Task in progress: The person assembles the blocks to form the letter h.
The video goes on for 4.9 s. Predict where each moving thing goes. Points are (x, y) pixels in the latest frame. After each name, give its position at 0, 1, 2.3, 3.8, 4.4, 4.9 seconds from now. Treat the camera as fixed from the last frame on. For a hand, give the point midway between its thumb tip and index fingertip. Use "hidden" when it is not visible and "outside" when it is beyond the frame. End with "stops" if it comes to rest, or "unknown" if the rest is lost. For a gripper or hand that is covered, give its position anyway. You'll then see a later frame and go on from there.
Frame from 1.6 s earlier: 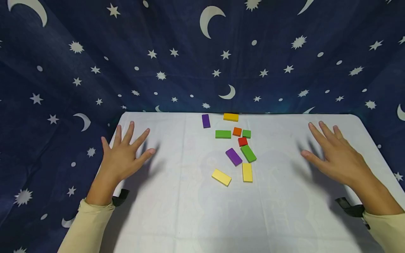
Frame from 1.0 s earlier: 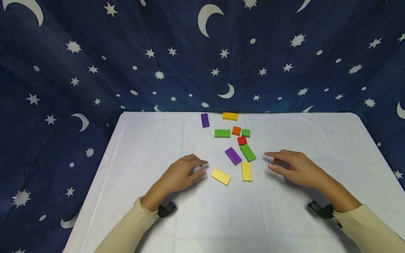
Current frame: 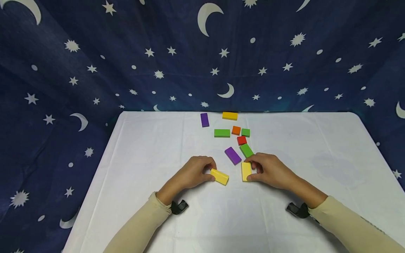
pale yellow rectangular block: (220, 176) (206, 170) (202, 166) stops
pale yellow rectangular block: (246, 171) (218, 148) (204, 147) (203, 150) stops
left hand: (216, 175) (207, 165) (201, 161) stops
right hand: (247, 173) (218, 145) (205, 144) (205, 150) stops

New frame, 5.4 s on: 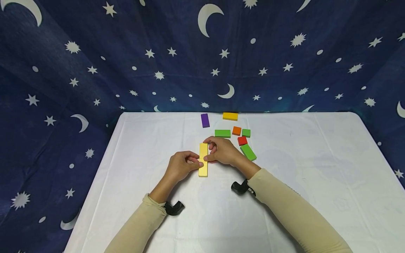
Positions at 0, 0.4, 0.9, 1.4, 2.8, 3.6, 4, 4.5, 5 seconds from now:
golden yellow rectangular block: (230, 116) (230, 116) (230, 116) (230, 116) (232, 120) (219, 126) (210, 131) (204, 134) (204, 135)
right hand: (204, 152) (205, 151) (218, 127) (235, 115) (236, 121) (219, 123) (211, 129) (205, 131) (205, 131)

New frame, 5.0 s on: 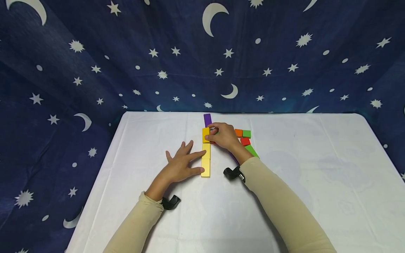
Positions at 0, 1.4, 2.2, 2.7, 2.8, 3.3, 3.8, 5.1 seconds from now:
right hand: (208, 132) (208, 137) (208, 137) (208, 135) (208, 134) (212, 129) (208, 116) (209, 120)

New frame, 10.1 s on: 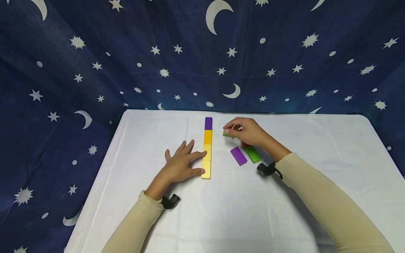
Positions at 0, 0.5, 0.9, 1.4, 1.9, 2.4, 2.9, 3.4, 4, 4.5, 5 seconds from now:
bright purple rectangular block: (239, 156) (239, 156) (239, 156) (241, 157) (243, 161) (242, 168) stops
right hand: (225, 131) (237, 153) (240, 155) (240, 156) (243, 159) (243, 165) (245, 166) stops

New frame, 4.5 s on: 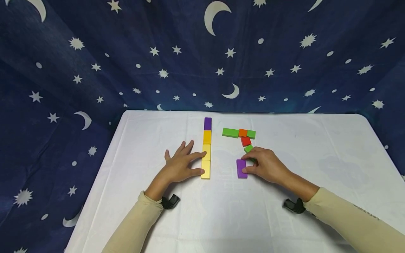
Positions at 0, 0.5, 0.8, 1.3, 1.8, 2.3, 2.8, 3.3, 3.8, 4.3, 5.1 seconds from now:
right hand: (244, 167) (244, 168) (244, 168) (244, 169) (247, 160) (253, 153) (254, 155) (254, 149) (248, 145) (244, 145) (244, 146)

